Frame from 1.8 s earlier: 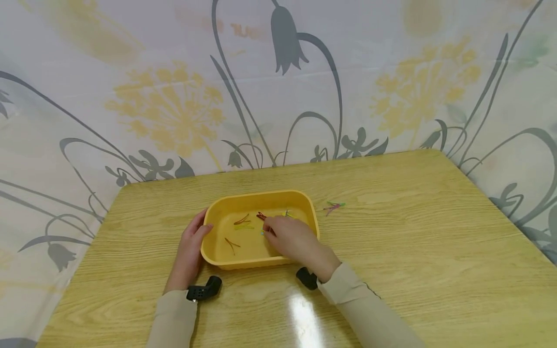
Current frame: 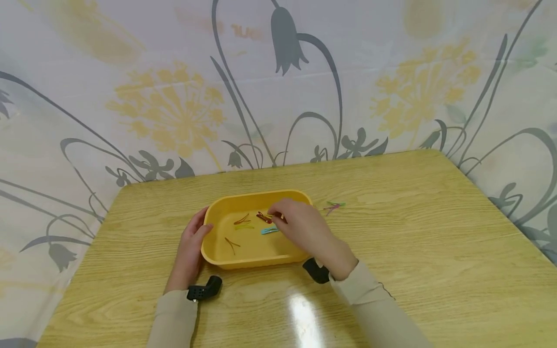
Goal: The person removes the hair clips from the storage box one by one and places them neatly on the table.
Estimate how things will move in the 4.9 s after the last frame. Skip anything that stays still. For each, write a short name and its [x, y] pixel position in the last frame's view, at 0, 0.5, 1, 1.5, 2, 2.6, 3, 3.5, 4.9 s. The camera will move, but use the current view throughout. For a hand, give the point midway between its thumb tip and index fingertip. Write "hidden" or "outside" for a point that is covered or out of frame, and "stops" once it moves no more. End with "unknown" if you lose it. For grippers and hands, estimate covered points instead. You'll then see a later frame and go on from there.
yellow hair clip: [272, 216] [283, 211] [292, 203] [301, 198] [310, 196] [324, 196] [328, 198] [333, 200] [343, 210]
right hand: [273, 217] [283, 212] [293, 205] [303, 200] [310, 198] [324, 195] [329, 197] [336, 200] [347, 210]

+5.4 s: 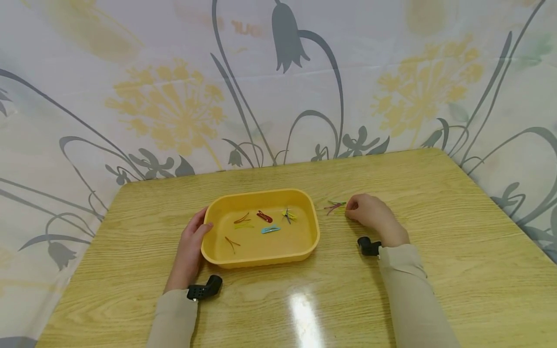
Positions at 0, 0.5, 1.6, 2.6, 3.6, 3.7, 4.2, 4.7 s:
right hand: [350, 211] [346, 212] [345, 206] [332, 193] [285, 207] [280, 209] [263, 221] [249, 234]

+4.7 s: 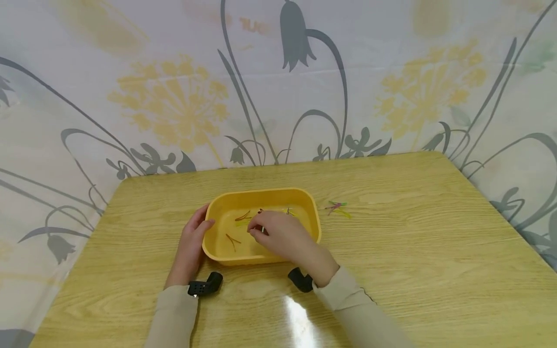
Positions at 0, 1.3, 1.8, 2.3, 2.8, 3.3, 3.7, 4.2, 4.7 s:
orange hair clip: [233, 240] [233, 240] [233, 240] [230, 240] [224, 249] [223, 249] [223, 249] [224, 251] [232, 246]
right hand: [252, 232] [235, 233] [232, 235] [231, 241] [234, 251] [232, 254] [230, 255] [226, 250] [235, 249]

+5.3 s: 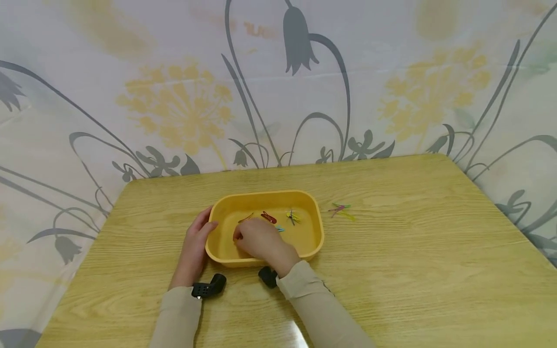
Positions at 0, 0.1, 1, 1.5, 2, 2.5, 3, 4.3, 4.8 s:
orange hair clip: [236, 242] [236, 239] [239, 236] [241, 234] [261, 226] [269, 220] [277, 215] [309, 194] [314, 194]
right hand: [239, 241] [239, 239] [238, 234] [245, 237] [263, 230] [272, 224] [276, 218] [307, 195] [315, 195]

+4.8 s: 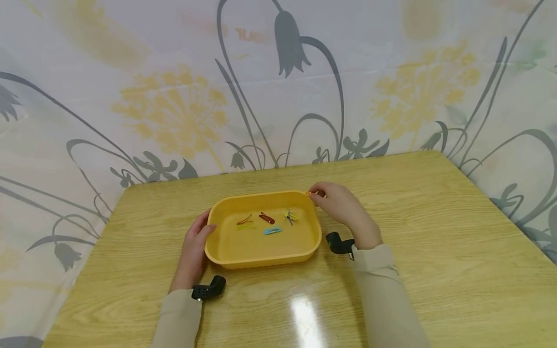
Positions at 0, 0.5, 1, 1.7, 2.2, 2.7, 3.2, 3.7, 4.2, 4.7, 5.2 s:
orange hair clip: [310, 193] [313, 194] [327, 192] [339, 190] [341, 194] [347, 197] [348, 204] stops
right hand: [311, 195] [315, 196] [327, 193] [340, 190] [343, 194] [348, 196] [349, 202] [348, 206] [348, 207] [350, 201] [347, 193]

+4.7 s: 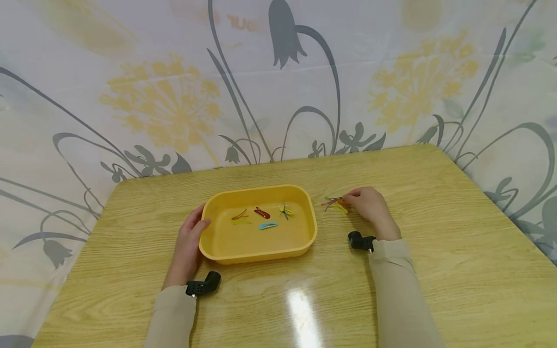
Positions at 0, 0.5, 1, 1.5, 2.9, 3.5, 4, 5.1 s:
right hand: [345, 196] [343, 188] [333, 185] [327, 183] [304, 181] [296, 177] [290, 177] [275, 187]

